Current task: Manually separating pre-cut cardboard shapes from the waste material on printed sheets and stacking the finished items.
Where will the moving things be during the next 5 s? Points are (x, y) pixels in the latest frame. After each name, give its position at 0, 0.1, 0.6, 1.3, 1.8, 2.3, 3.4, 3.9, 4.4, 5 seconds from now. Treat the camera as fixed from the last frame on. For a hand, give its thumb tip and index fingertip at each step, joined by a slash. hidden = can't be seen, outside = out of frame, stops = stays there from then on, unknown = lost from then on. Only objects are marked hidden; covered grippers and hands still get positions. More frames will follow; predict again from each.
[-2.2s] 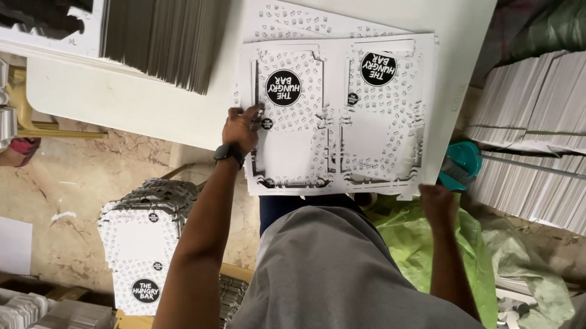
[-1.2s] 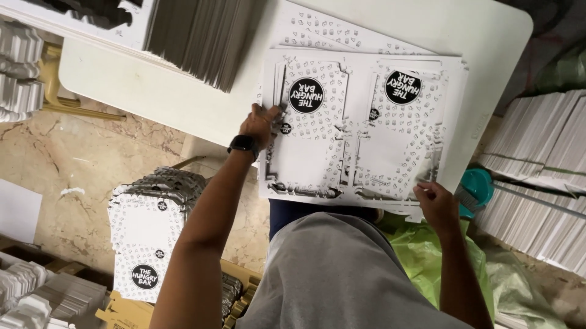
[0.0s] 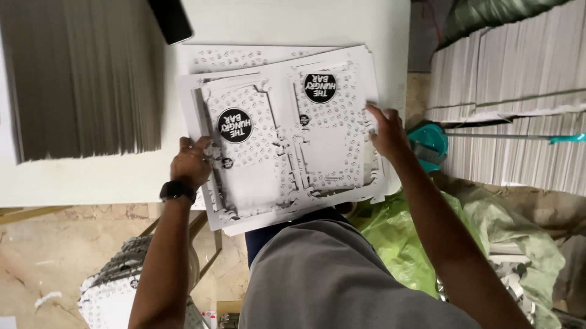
white cardboard waste frames with two windows: (286, 139) (285, 139) (289, 136) (285, 137) (299, 141) (292, 135) (290, 143) stops
left hand: (207, 162)/(212, 143) (205, 162)/(211, 141) (207, 164)/(216, 134) (217, 165)/(223, 132) (196, 177)/(200, 149) (218, 171)/(216, 148) (209, 180)/(215, 150) (209, 179)/(219, 147) (213, 171)/(217, 150) (212, 171)/(213, 160)
right hand: (371, 134)/(368, 107) (369, 135)/(361, 105) (370, 136)/(367, 115) (363, 137)/(358, 119) (399, 134)/(385, 112) (373, 133)/(364, 115) stops

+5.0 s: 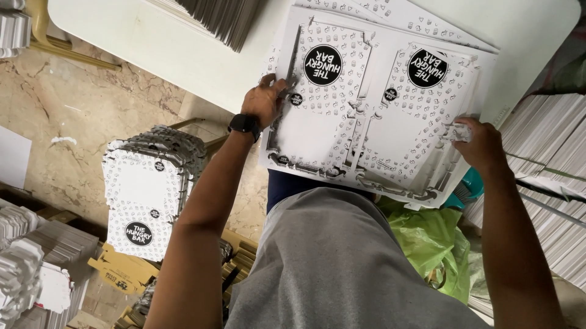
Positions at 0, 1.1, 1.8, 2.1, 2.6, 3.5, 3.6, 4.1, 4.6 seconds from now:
left hand: (280, 97)/(286, 87) (278, 94)/(286, 81) (281, 88)/(287, 73) (281, 96)/(293, 73) (274, 99)/(284, 81) (264, 91)/(285, 88) (265, 95)/(284, 93) (280, 101)/(296, 71) (276, 100)/(291, 80)

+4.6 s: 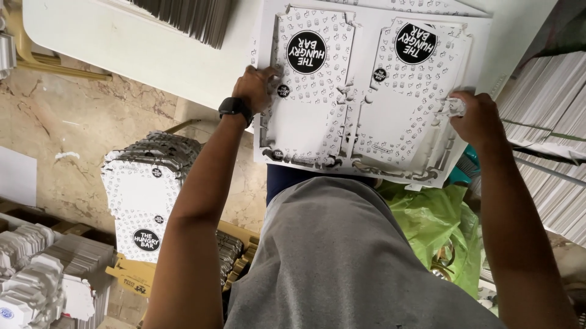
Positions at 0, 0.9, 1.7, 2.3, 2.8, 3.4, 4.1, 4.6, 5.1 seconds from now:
white cardboard waste frames with two windows: (356, 92) (369, 88) (359, 100) (359, 102) (361, 99) (400, 113) (334, 96) (273, 117) (200, 259)
left hand: (264, 95)/(278, 73) (280, 93)/(307, 61) (278, 95)/(304, 67) (283, 97)/(311, 69) (299, 100)/(340, 70) (348, 108)/(412, 78) unknown
right hand: (455, 119)/(452, 94) (454, 131)/(464, 101) (435, 135)/(443, 118) (435, 146)/(440, 119) (423, 144)/(435, 119) (449, 159)/(465, 140) (438, 147)/(450, 127) (411, 131)/(426, 121) (345, 202)/(339, 175)

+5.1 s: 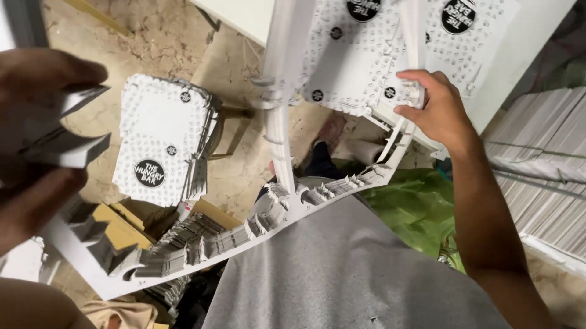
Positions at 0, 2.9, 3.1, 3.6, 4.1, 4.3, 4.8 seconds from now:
white cardboard waste frames with two windows: (273, 93) outside outside outside outside outside outside
left hand: (69, 169)/(86, 74) outside outside outside outside outside outside
right hand: (399, 107)/(399, 76) outside outside outside outside outside outside

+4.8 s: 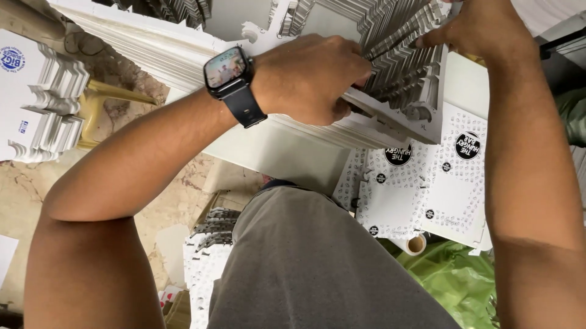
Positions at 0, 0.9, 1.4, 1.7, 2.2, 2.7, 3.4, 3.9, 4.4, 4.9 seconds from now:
white cardboard waste frames with two windows: (282, 9) outside outside outside outside outside hidden hidden hidden hidden
bunch of Hungry Bar printed box cutouts: (396, 185) (396, 185) (396, 185) (391, 192) (392, 185) (483, 216) (392, 264) (293, 313) (233, 302) (233, 302)
left hand: (343, 110)/(341, 91) (310, 94)/(305, 124) (173, 2)/outside (263, 152)/(267, 159) (378, 198)/(377, 200) (404, 205)/(407, 200) (324, 293)/(313, 289) outside outside (270, 313)/(262, 308)

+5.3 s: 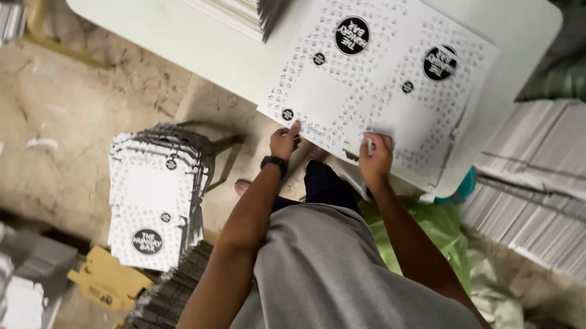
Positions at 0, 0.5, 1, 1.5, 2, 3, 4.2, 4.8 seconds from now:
Hungry Bar printed sheet with one empty window: (377, 80) (387, 76) (389, 74) (387, 72) (388, 92) (387, 83) (379, 85) (377, 90)
left hand: (299, 125)/(292, 132) (322, 139)/(321, 148) (283, 121)/(283, 126) (285, 112)/(282, 119) (355, 148)/(382, 115) (301, 69)/(286, 43) (325, 36)/(313, 51) (353, 4)/(340, 15)
right hand: (365, 144)/(365, 135) (316, 132)/(316, 88) (294, 127)/(313, 84) (298, 121)/(313, 86) (360, 163)/(346, 168) (353, 152)/(347, 172) (331, 40)/(326, 58) (348, 34)/(329, 57)

